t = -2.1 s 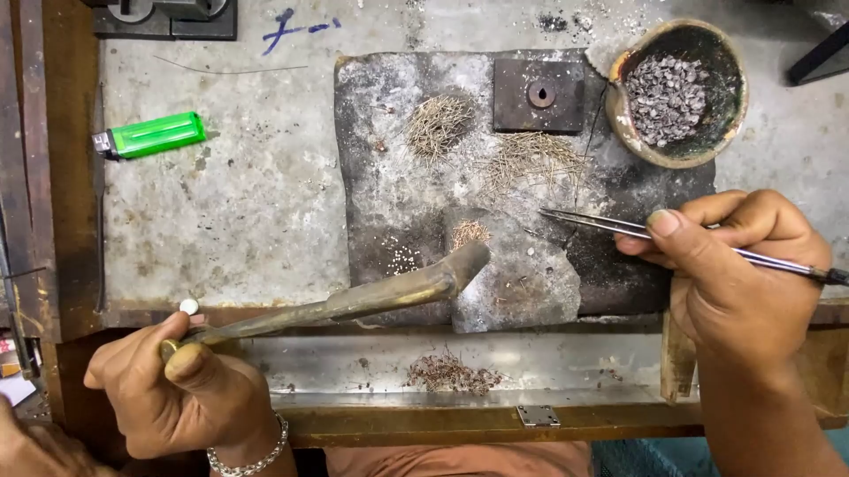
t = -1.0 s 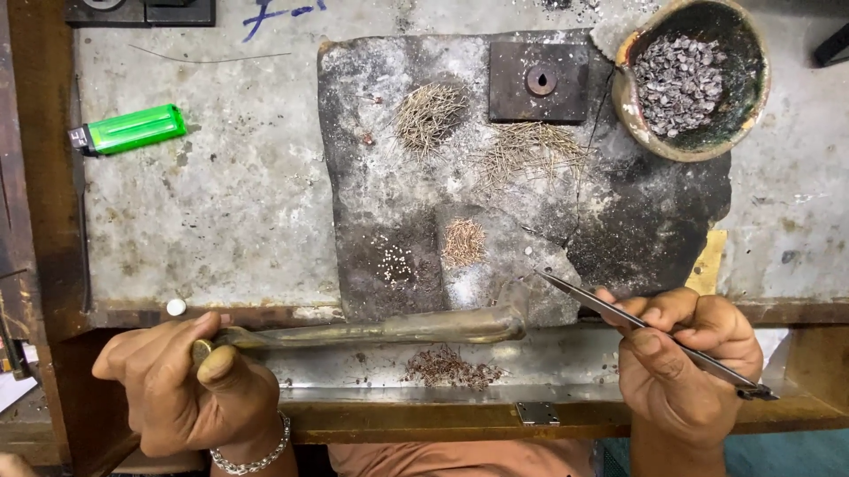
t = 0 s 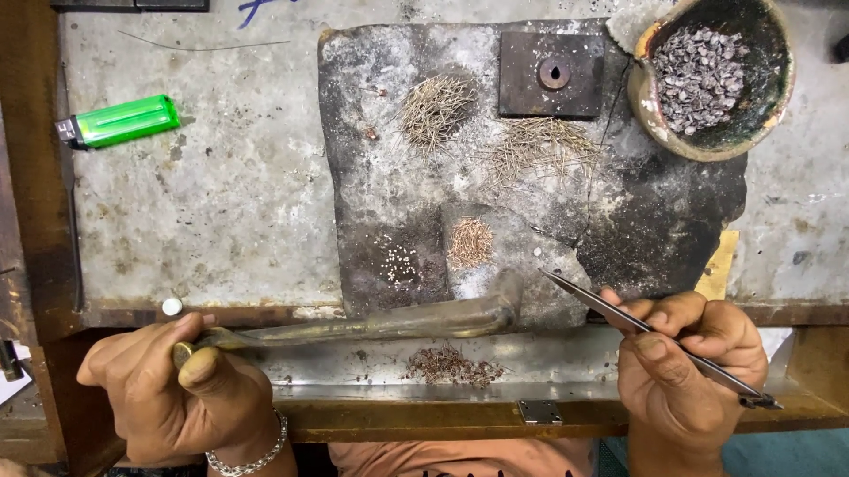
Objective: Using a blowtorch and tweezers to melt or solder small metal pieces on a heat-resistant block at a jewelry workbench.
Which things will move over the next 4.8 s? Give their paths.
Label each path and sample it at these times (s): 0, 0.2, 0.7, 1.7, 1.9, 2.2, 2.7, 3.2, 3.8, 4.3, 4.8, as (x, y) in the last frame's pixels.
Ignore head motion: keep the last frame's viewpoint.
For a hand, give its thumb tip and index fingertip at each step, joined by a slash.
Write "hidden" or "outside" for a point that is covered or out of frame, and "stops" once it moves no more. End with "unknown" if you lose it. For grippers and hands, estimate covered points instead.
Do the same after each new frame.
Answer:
brass blowtorch: (353, 327) (352, 326) (351, 326) (379, 353) (378, 361) (384, 358) (381, 359) (379, 359) (382, 356) (380, 359) (342, 356)
steel tweezers: (659, 339) (659, 350) (658, 345) (654, 379) (640, 379) (632, 374) stops
left hand: (198, 359)/(194, 326) (197, 361)/(192, 326) (190, 356)/(191, 324) (222, 373)/(218, 329) (204, 381)/(213, 336) (219, 380)/(221, 334) (216, 384)/(215, 336) (209, 378)/(218, 333) (221, 378)/(219, 332) (214, 378)/(215, 335) (173, 393)/(175, 342)
right hand: (656, 347)/(691, 346) (655, 360)/(692, 361) (659, 360)/(691, 358) (652, 386)/(694, 404) (676, 414)/(688, 407) (637, 393)/(678, 408) (631, 391)/(675, 406) (629, 392)/(673, 409) (630, 392)/(676, 407) (636, 391)/(679, 406) (640, 397)/(681, 404)

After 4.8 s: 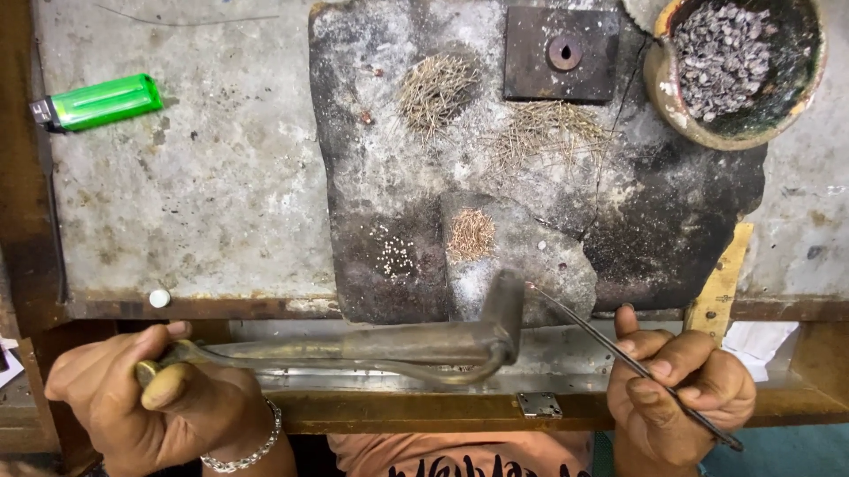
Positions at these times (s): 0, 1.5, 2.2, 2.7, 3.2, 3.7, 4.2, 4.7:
brass blowtorch: (337, 350) (320, 320) (340, 327) (360, 334) (359, 345) stops
steel tweezers: (637, 367) (752, 210) (680, 320) (655, 327) stops
left hand: (157, 390)/(161, 335) (132, 375)/(144, 331) (170, 362)/(179, 320) (187, 359)/(188, 311) (172, 369)/(182, 318) (175, 365)/(182, 323) stops
right hand: (645, 392)/(688, 401) (704, 193)/(776, 195) (682, 330)/(730, 331) (655, 335)/(704, 345) (657, 337)/(706, 337) (656, 339)/(701, 339) (660, 345)/(700, 341) (649, 342)/(699, 346)

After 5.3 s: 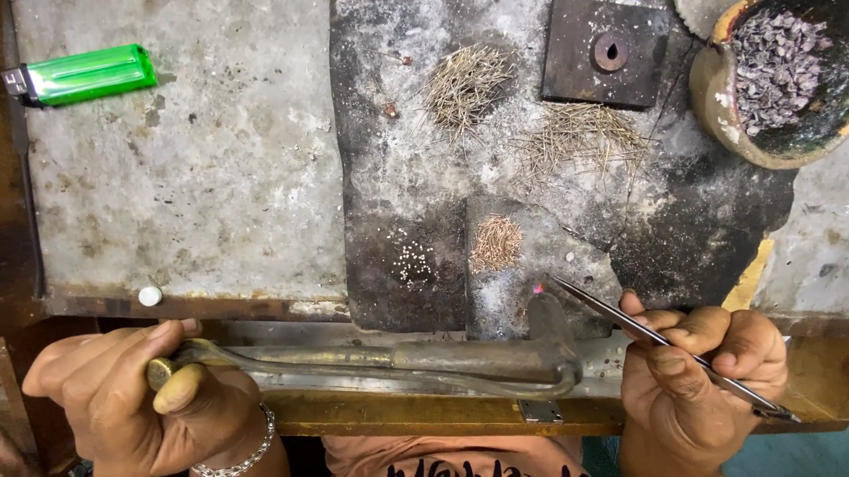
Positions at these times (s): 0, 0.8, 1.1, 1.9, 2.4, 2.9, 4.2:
brass blowtorch: (369, 356) (380, 351) (370, 346) (331, 321) (329, 311) (331, 314) (349, 320)
steel tweezers: (671, 348) (671, 348) (671, 346) (627, 439) (669, 425) (646, 410) (626, 414)
tiny copper-colored metal stud: hidden hidden hidden hidden (523, 302) hidden (543, 298)
left hand: (175, 378)/(180, 327) (178, 382)/(187, 321) (167, 372)/(177, 321) (142, 369)/(139, 314) (136, 375)/(136, 323) (136, 379)/(135, 324) (170, 374)/(162, 320)
right hand: (668, 357)/(719, 364) (668, 355)/(719, 366) (668, 352)/(720, 361) (603, 464)/(660, 454) (646, 432)/(707, 449) (621, 416)/(687, 437) (616, 436)/(673, 471)

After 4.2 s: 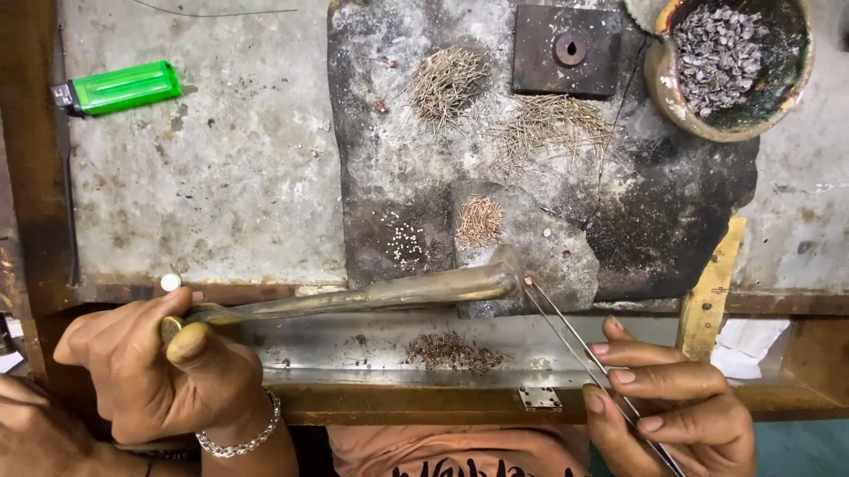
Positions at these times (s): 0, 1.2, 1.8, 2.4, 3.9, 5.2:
brass blowtorch: (348, 299) (340, 293) (339, 292) (346, 300) (369, 325) (369, 329)
steel tweezers: (608, 382) (720, 229) (713, 222) (710, 315) (662, 328) (658, 331)
left hand: (190, 335)/(183, 298) (176, 333)/(171, 299) (173, 333)/(171, 298) (194, 331)/(184, 297) (204, 345)/(207, 301) (208, 347)/(209, 303)
right hand: (600, 404)/(650, 430) (699, 209)/(761, 235) (672, 208)/(742, 227) (675, 314)/(747, 327) (652, 334)/(696, 336) (642, 342)/(689, 341)

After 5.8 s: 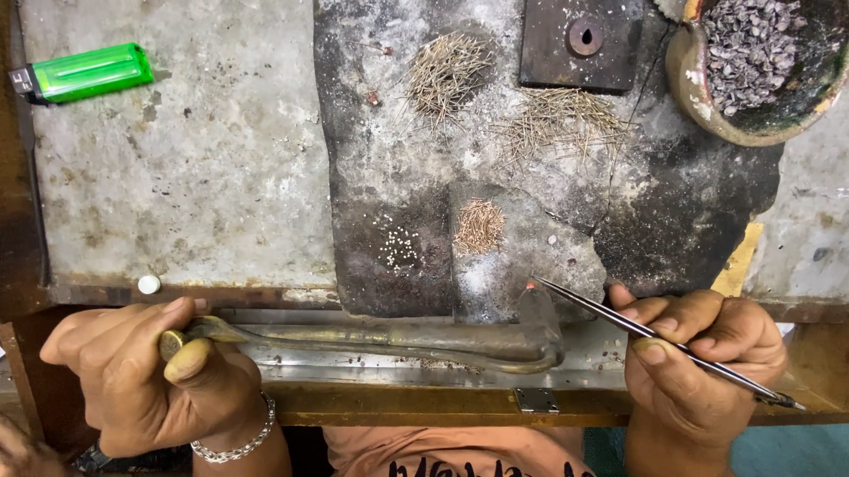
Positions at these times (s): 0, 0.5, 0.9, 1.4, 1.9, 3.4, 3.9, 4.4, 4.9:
brass blowtorch: (363, 338) (364, 338) (333, 329) (327, 326) (329, 324) (327, 329) (368, 333) (390, 332) (390, 332)
steel tweezers: (666, 342) (665, 341) (666, 341) (670, 343) (658, 373) (675, 383) (665, 370) (668, 370) (675, 370)
left hand: (189, 368)/(192, 307) (192, 366)/(194, 305) (151, 354)/(149, 309) (147, 352)/(148, 310) (146, 350)/(149, 308) (147, 358)/(148, 315) (190, 357)/(198, 308) (214, 351)/(214, 306) (216, 350)/(213, 307)
right hand: (648, 351)/(700, 356) (645, 351)/(700, 357) (648, 351)/(700, 356) (652, 351)/(704, 355) (645, 380)/(699, 392) (657, 387)/(711, 396) (653, 377)/(705, 389) (650, 371)/(701, 387) (653, 366)/(704, 382)

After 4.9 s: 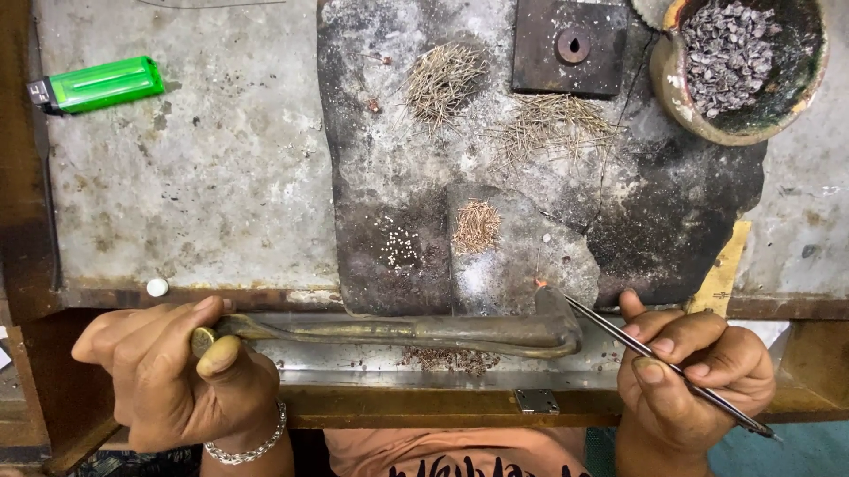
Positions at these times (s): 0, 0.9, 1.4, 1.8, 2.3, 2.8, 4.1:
brass blowtorch: (390, 331) (340, 338) (378, 335) (374, 330) (334, 336) (320, 336) (327, 330)
steel tweezers: (669, 366) (662, 367) (652, 364) (654, 372) (653, 359) (638, 368) (646, 367)
left hand: (223, 347)/(220, 308) (158, 362)/(163, 315) (205, 359)/(207, 309) (205, 354)/(206, 309) (144, 364)/(154, 315) (136, 367)/(144, 319) (147, 358)/(148, 315)
right hand: (647, 363)/(697, 376) (644, 372)/(696, 382) (633, 370)/(684, 383) (629, 373)/(679, 385) (639, 363)/(687, 378) (622, 378)/(671, 383) (635, 360)/(681, 371)

